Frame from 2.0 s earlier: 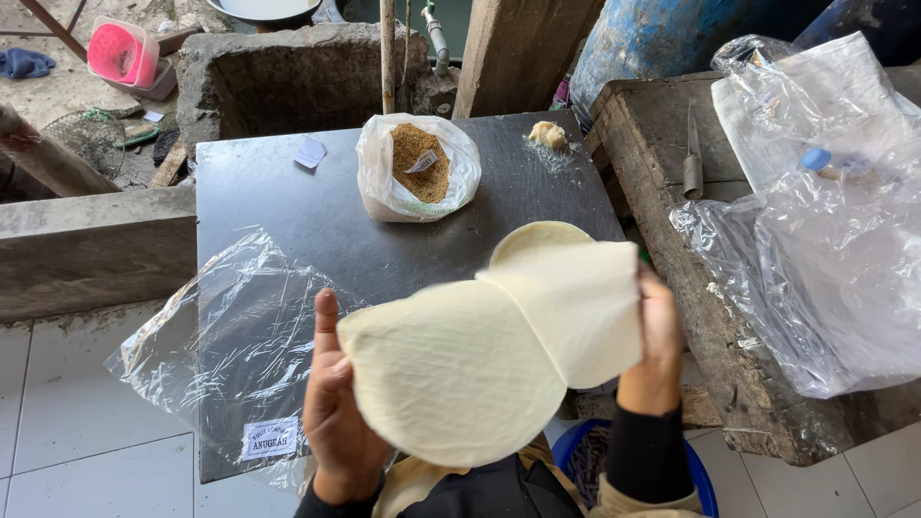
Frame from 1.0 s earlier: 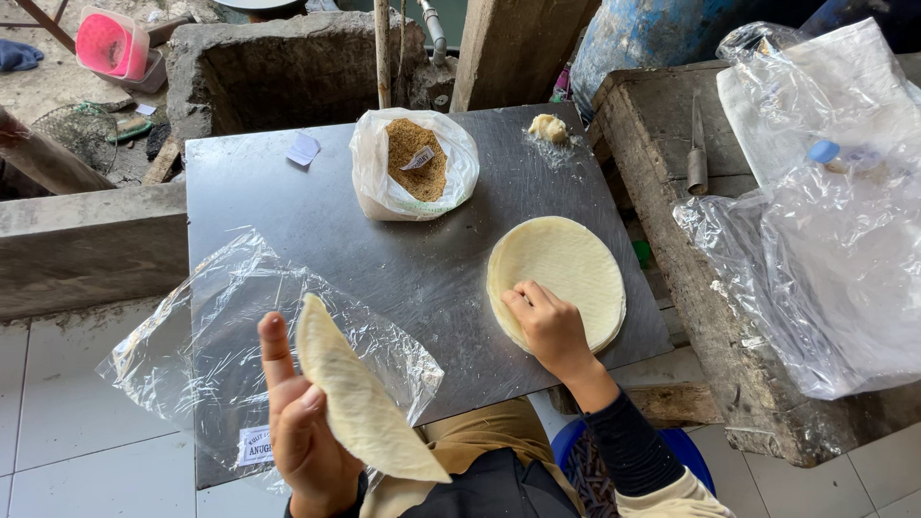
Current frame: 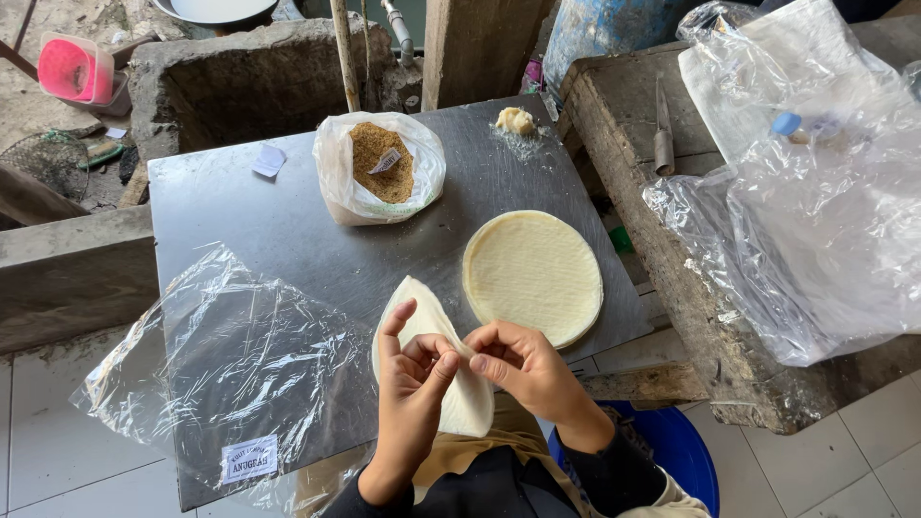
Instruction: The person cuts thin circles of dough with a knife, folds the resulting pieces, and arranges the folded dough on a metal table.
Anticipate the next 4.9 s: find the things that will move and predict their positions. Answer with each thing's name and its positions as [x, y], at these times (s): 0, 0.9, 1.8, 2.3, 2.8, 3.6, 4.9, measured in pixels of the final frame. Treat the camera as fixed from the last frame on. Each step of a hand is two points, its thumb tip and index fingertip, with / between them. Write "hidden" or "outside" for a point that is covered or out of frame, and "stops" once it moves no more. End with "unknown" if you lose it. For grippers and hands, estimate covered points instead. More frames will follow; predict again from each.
thin round dough sheet: [439, 360] [549, 272] [529, 265] [528, 270] [528, 270] [528, 270] hidden
thin round dough sheet: hidden [426, 327] [292, 350] [385, 362] [438, 341] [370, 333] [542, 276]
left hand: [455, 356]/[416, 304] [322, 361]/[317, 297] [233, 360]/[184, 310] [346, 357]/[302, 276] [377, 344]/[343, 262] [327, 337]/[276, 264] [490, 227]/[491, 187]
right hand: [475, 362]/[466, 355] [622, 219]/[619, 212] [498, 294]/[492, 287] [471, 319]/[480, 308] [579, 295]/[571, 285] [593, 295]/[586, 292] [568, 240]/[569, 238]

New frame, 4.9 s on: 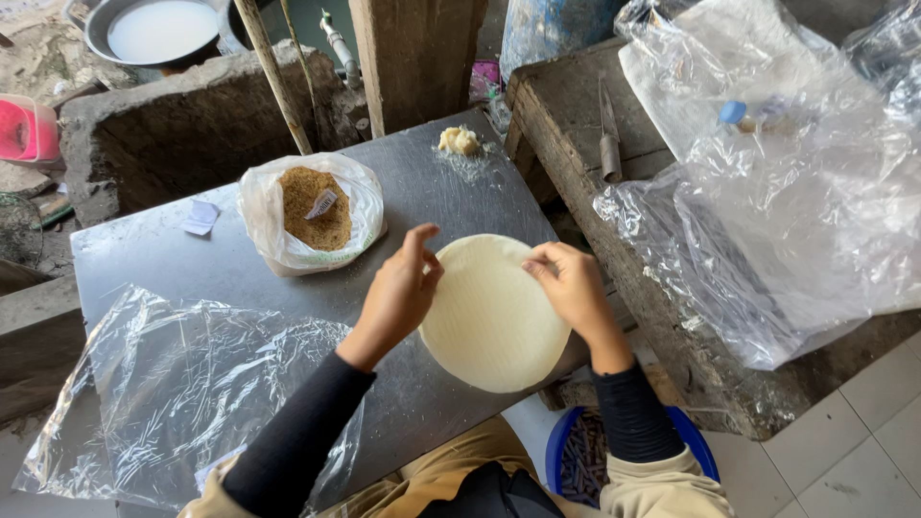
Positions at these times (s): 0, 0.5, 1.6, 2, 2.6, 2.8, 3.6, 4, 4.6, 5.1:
knife: [607, 134] [607, 134] [546, 186] [499, 312] [490, 301] [490, 298] [481, 306] [480, 317] [477, 302] [477, 301]
left hand: [440, 262]/[435, 222] [432, 269]/[429, 232] [459, 269]/[508, 201] [434, 295]/[534, 262] [434, 297]/[525, 253] [433, 299]/[522, 250] [433, 287]/[518, 250] [429, 287]/[517, 248] stops
right hand: [524, 264]/[525, 261] [510, 262]/[523, 257] [568, 235]/[571, 220] [502, 337]/[503, 306] [489, 331]/[489, 297] [493, 336]/[493, 300] [482, 341]/[484, 305] [486, 357]/[489, 320] [482, 334]/[482, 299] [482, 341]/[483, 306]

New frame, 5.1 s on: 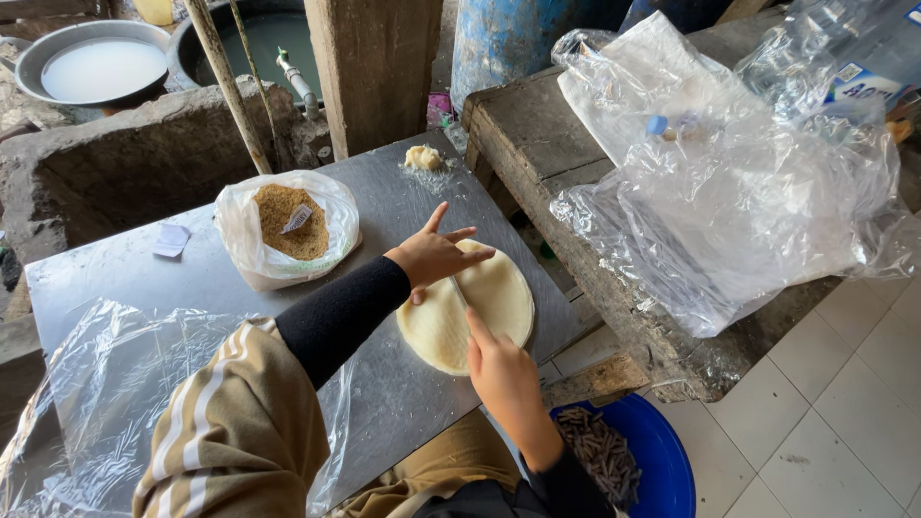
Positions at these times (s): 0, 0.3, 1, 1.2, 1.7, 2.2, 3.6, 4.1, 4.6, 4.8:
knife: [465, 302] [471, 306] [465, 302] [459, 288] [469, 311] [476, 324] [493, 342] [469, 305] [473, 321] [477, 333]
left hand: [410, 302]/[491, 255] [443, 286]/[496, 245] [409, 300]/[491, 251] [408, 299]/[488, 247] [413, 303]/[494, 251] [408, 301]/[491, 248] [419, 297]/[499, 247] [419, 298]/[498, 251] [458, 261]/[495, 246] [449, 263]/[496, 250]
right hand: [470, 343]/[469, 309] [484, 354]/[481, 320] [471, 337]/[469, 305] [463, 320]/[460, 289] [476, 352]/[475, 320] [489, 381]/[488, 346] [517, 387]/[513, 356] [478, 333]/[478, 306] [489, 386]/[489, 347] [494, 395]/[493, 356]

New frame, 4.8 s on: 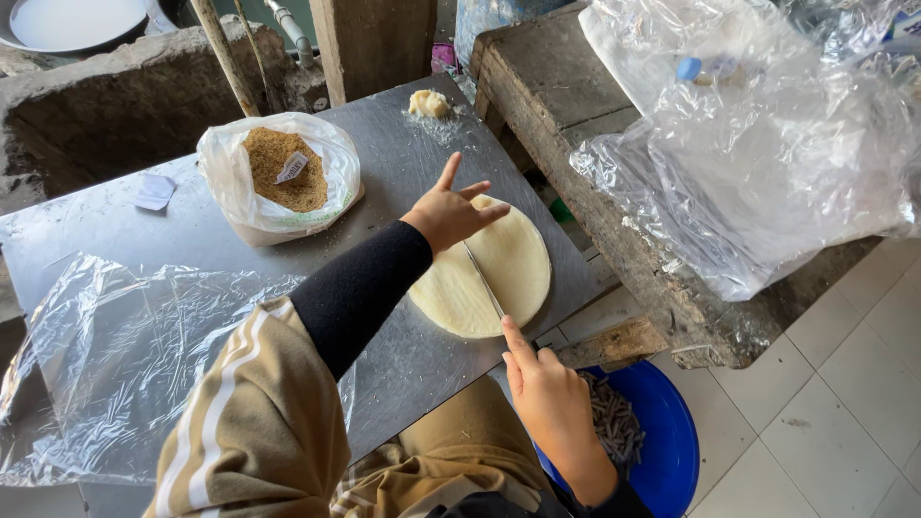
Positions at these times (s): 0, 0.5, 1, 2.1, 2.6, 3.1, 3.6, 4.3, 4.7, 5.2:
knife: [489, 292] [492, 285] [493, 291] [485, 271] [482, 264] [533, 356] [609, 137] [558, 90] stops
left hand: [456, 221]/[506, 207] [461, 219]/[505, 201] [465, 222]/[509, 208] [423, 256]/[511, 200] [462, 211]/[507, 194] [426, 256]/[510, 200] [422, 268]/[502, 210] [425, 272]/[502, 204] stops
right hand: [507, 355]/[506, 316] [504, 350]/[506, 313] [501, 349]/[503, 312] [497, 313]/[498, 278] [493, 316]/[493, 277] [560, 433]/[559, 379] [614, 205]/[617, 162] [505, 192]/[511, 165] [479, 237]/[506, 196] [485, 232]/[505, 202]

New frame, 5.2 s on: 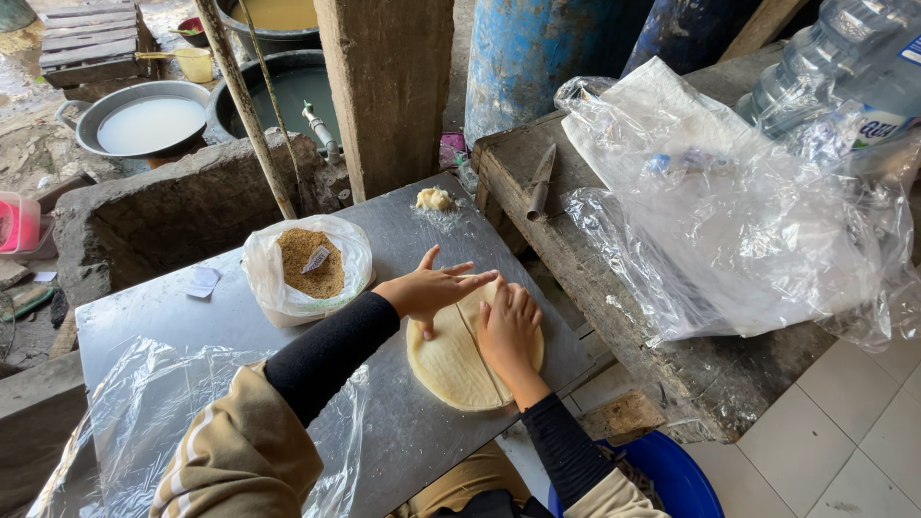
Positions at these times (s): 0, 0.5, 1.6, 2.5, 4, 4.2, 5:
stack of dough sheets: [475, 344] [475, 344] [476, 345] [468, 342] outside outside [364, 420]
half-round stack of dough sheets: hidden hidden hidden [586, 344] [475, 344] [466, 348] [408, 433]
left hand: [423, 345]/[494, 273] [425, 339]/[490, 262] [460, 307]/[441, 269] [436, 300]/[436, 264] [117, 505]/[145, 411] [168, 482]/[191, 402] [414, 378]/[329, 282]
right hand: [484, 304]/[501, 276] [451, 324]/[467, 294] [475, 300]/[476, 286] [626, 342]/[611, 323] [447, 354]/[450, 359] [430, 364]/[418, 362] [419, 380]/[388, 350]

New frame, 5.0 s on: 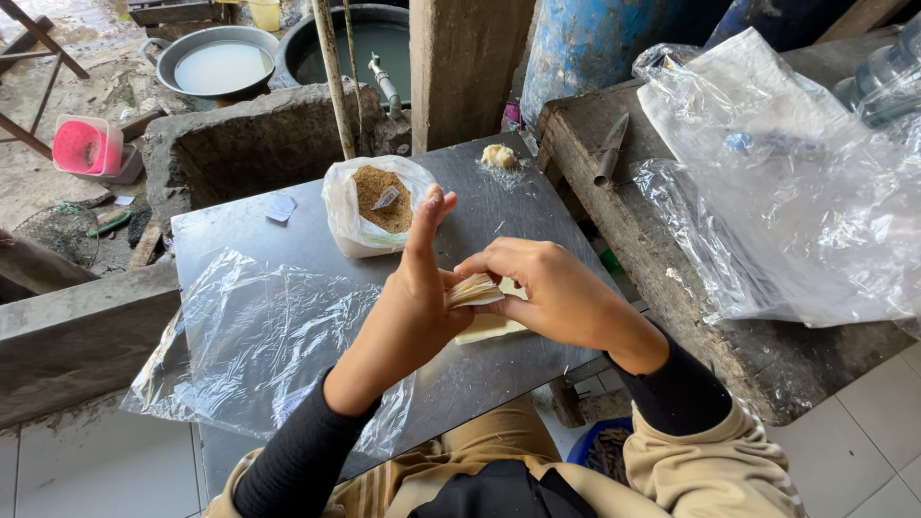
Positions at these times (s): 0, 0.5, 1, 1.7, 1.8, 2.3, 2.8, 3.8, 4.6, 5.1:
stack of dough sheets: [475, 292] [468, 267] [509, 270] [516, 297] [515, 297] [513, 299] [523, 277] [507, 302] [510, 303] [515, 277]
left hand: [476, 306]/[424, 193] [454, 307]/[450, 279] [476, 285]/[463, 264] [479, 314]/[465, 281] [481, 313]/[462, 274] [487, 313]/[458, 252] [483, 303]/[494, 242] [490, 286]/[509, 253] [501, 360]/[492, 278] [460, 257]/[486, 270]
right hand: [485, 304]/[460, 272] [501, 238]/[500, 229] [561, 264]/[557, 259] [570, 301]/[568, 293] [570, 298]/[570, 286] [540, 300]/[550, 278] [547, 290]/[544, 270] [542, 293]/[528, 276] [537, 294]/[526, 276] [542, 257]/[534, 257]

